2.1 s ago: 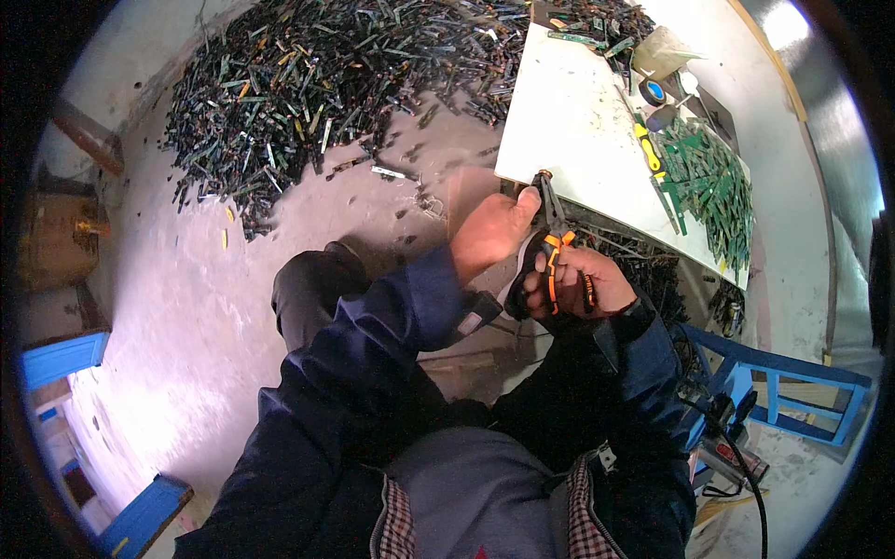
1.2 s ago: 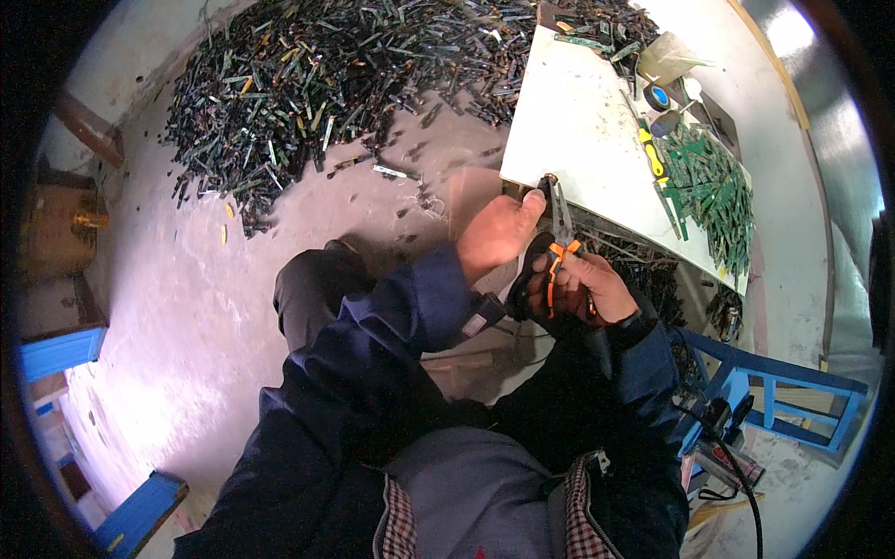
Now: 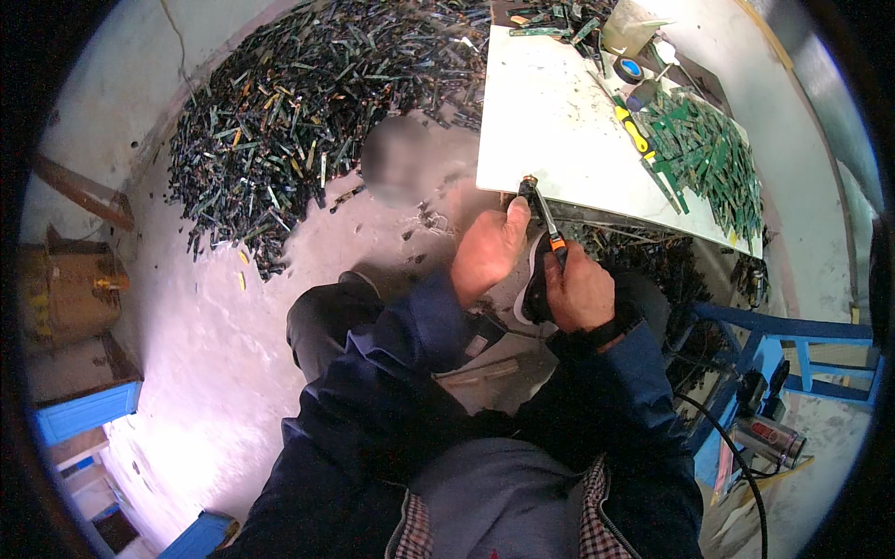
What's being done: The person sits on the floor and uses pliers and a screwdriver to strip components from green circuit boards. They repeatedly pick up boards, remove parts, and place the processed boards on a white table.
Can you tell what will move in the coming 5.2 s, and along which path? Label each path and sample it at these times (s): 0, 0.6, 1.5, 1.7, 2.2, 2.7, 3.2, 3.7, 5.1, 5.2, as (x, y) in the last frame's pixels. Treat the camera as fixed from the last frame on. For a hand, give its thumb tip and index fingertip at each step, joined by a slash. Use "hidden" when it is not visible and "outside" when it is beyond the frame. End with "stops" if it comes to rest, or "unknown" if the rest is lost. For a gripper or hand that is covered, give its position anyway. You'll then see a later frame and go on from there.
orange and black pliers: (555, 240) (549, 244) (615, 163) (611, 147) (602, 154) stops
green circuit board strip with black backing: (522, 205) (520, 210) (511, 210) (514, 212) (518, 207) (515, 201) (537, 213) (576, 187) (551, 203) (553, 203)
left hand: (518, 202)/(509, 245) (510, 188)/(516, 242) (511, 190)/(507, 235) (512, 190)/(512, 233) (515, 188)/(519, 225) (513, 179)/(525, 214) (526, 193)/(542, 221) (509, 180)/(522, 244) (513, 197)/(528, 239) (517, 192)/(513, 245)
right hand: (549, 260)/(568, 253) (540, 258)/(533, 265) (605, 186)/(633, 171) (602, 169)/(630, 155) (584, 199)/(592, 184) (513, 265)/(536, 200) (535, 232)/(542, 206) (600, 178)/(580, 202) (591, 180)/(574, 173) (593, 182)/(576, 176)

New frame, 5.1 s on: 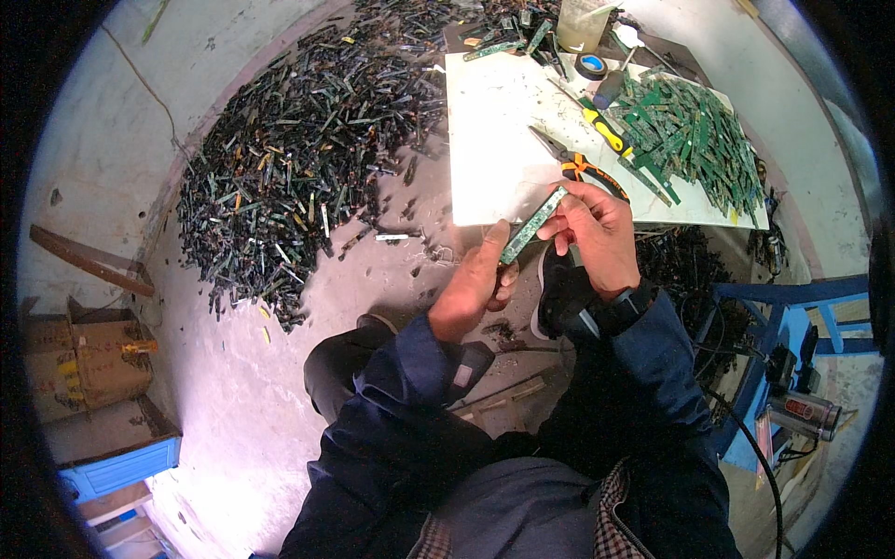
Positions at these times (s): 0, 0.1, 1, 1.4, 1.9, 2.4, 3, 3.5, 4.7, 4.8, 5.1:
green circuit board strip with black backing: (533, 225) (535, 225) (527, 235) (517, 236) (522, 244) (516, 244) (532, 227) (519, 228) (501, 230) (500, 231) (488, 237)
left hand: (495, 226)/(519, 264) (497, 221)/(504, 273) (493, 237)/(505, 281) (484, 230)/(511, 260) (491, 235)/(495, 287) (491, 240)/(490, 292) (513, 239)/(507, 273) (482, 214)/(500, 240) (476, 214)/(476, 222) (477, 213)/(477, 225) (449, 200)/(462, 236)
right hand: (567, 195)/(550, 191) (569, 196)/(552, 193) (562, 204)/(545, 206) (552, 212)/(533, 200) (564, 219)/(543, 210) (555, 216)/(536, 214) (560, 205)/(549, 212) (556, 222)/(542, 216) (575, 220)/(571, 204) (601, 198)/(600, 184) (634, 143)/(645, 133)

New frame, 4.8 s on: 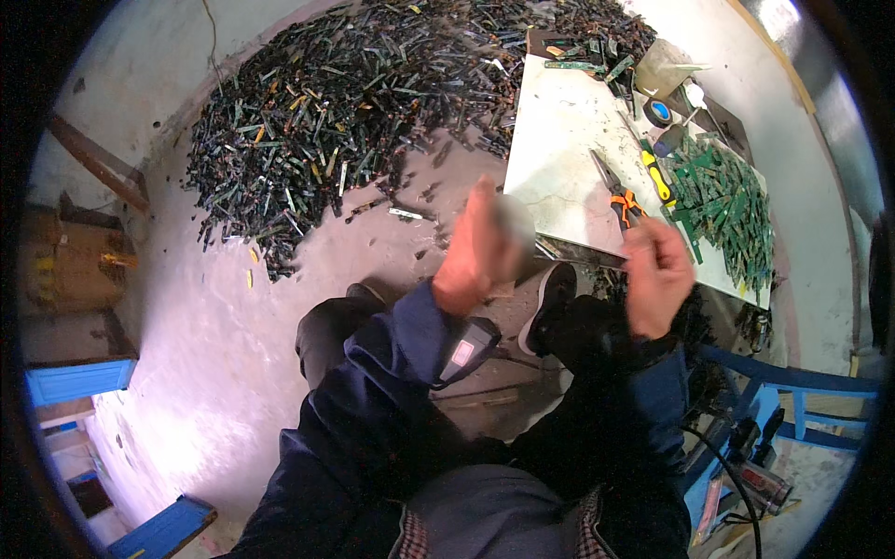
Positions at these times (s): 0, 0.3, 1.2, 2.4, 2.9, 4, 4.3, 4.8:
yellow and black screwdriver: (649, 159) (648, 160) (607, 280) (610, 302) (612, 305) (610, 287) (613, 280) (609, 266)
green circuit board strip with black backing: (529, 240) (528, 244) (526, 237) (526, 227) (525, 226) (540, 223) stops
left hand: (512, 217)/(507, 228) (500, 197)/(503, 236) (486, 189)/(514, 229) (497, 182)/(527, 220) (497, 185)/(527, 217) (516, 196)/(527, 235) (518, 217)/(528, 244) (511, 223)/(525, 244)
right hand: (640, 238)/(641, 225) (674, 196)/(685, 189) (645, 298)/(633, 285) (633, 326)/(636, 315) (636, 327)/(635, 319) (624, 311)/(627, 295) (630, 299)/(630, 285) (624, 280)/(630, 274)

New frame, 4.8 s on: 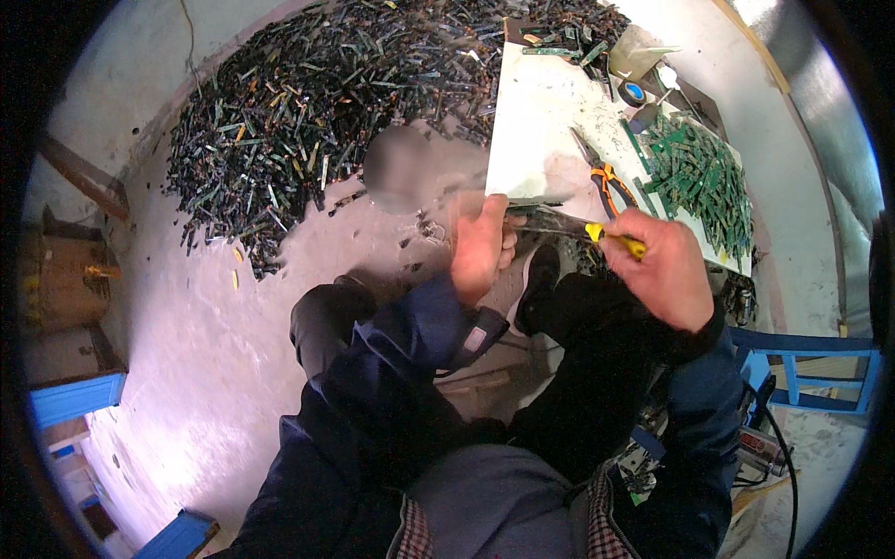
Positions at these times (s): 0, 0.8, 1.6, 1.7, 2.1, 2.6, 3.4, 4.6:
yellow and black screwdriver: (594, 231) (598, 222) (567, 234) (568, 236) (586, 247) (580, 247) (587, 249) (569, 241)
left hand: (496, 199)/(510, 219) (459, 158)/(477, 179) (506, 188)/(522, 206) (520, 195)/(527, 192) (516, 217)/(506, 195) (507, 209)/(497, 194) (506, 198)/(507, 220) (505, 193)/(503, 230)
right hand: (610, 243)/(615, 237) (614, 232)/(618, 228) (583, 247)/(596, 249) (578, 247)/(589, 249) (597, 261)/(598, 246) (593, 255)/(583, 239) (603, 256)/(590, 250) (579, 257)/(573, 237)

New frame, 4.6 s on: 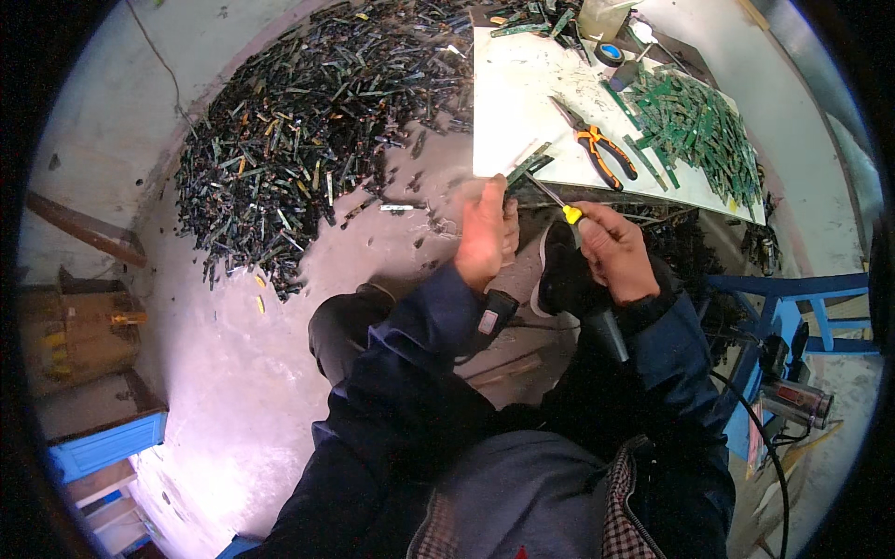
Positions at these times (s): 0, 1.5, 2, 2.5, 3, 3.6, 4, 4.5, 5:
yellow and black screwdriver: (571, 212) (563, 195) (543, 218) (567, 247) (552, 246) (541, 254) (542, 246) (545, 251) (533, 252)
green circuit board strip with black backing: (517, 173) (532, 216) (495, 236) (491, 233) (488, 233) (490, 232) (506, 223) (485, 237) (489, 229)
left hand: (501, 176)/(505, 212) (525, 232)/(522, 224) (493, 185)/(500, 200) (473, 168)/(485, 199) (465, 161)/(494, 201) (467, 165)/(492, 198) (463, 165)/(497, 191) (462, 167)/(489, 198) (463, 167)/(489, 193)
right hand: (583, 227)/(575, 208) (579, 208)/(566, 204) (559, 235)/(553, 223) (584, 251)/(578, 248) (569, 254)/(562, 248) (548, 274)/(546, 246) (556, 257)/(540, 247) (559, 260)/(547, 249) (554, 257)/(532, 247)

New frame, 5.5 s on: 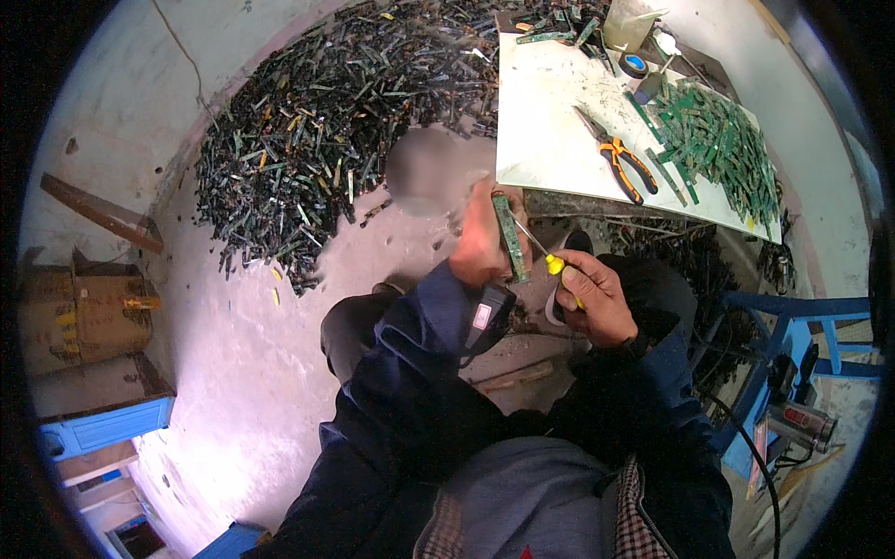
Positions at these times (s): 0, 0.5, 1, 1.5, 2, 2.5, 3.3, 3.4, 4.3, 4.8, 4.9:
yellow and black screwdriver: (554, 263) (562, 255) (565, 252) (572, 246) (577, 256) stops
green circuit board strip with black backing: (509, 238) (520, 222) (520, 223) (527, 213) (535, 223) (537, 226) (540, 224) (538, 225) (543, 224) stops
left hand: (501, 174)/(518, 207) (499, 171)/(532, 207) (508, 175)/(532, 202) (515, 181)/(534, 225) (518, 191)/(546, 238) (522, 200)/(547, 233) (520, 202)/(546, 232) (521, 202)/(546, 234) (527, 199)/(551, 238) (527, 201)/(550, 227) (526, 200)/(549, 224)
right hand: (571, 269)/(557, 256) (569, 272)/(562, 251) (575, 264)/(563, 249) (579, 261)/(573, 242) (585, 264)/(569, 249) (584, 262)/(577, 244) (581, 257)/(573, 240) (588, 255)/(571, 248) (573, 265)/(574, 236) (591, 252)/(575, 240) (589, 253)/(575, 241)

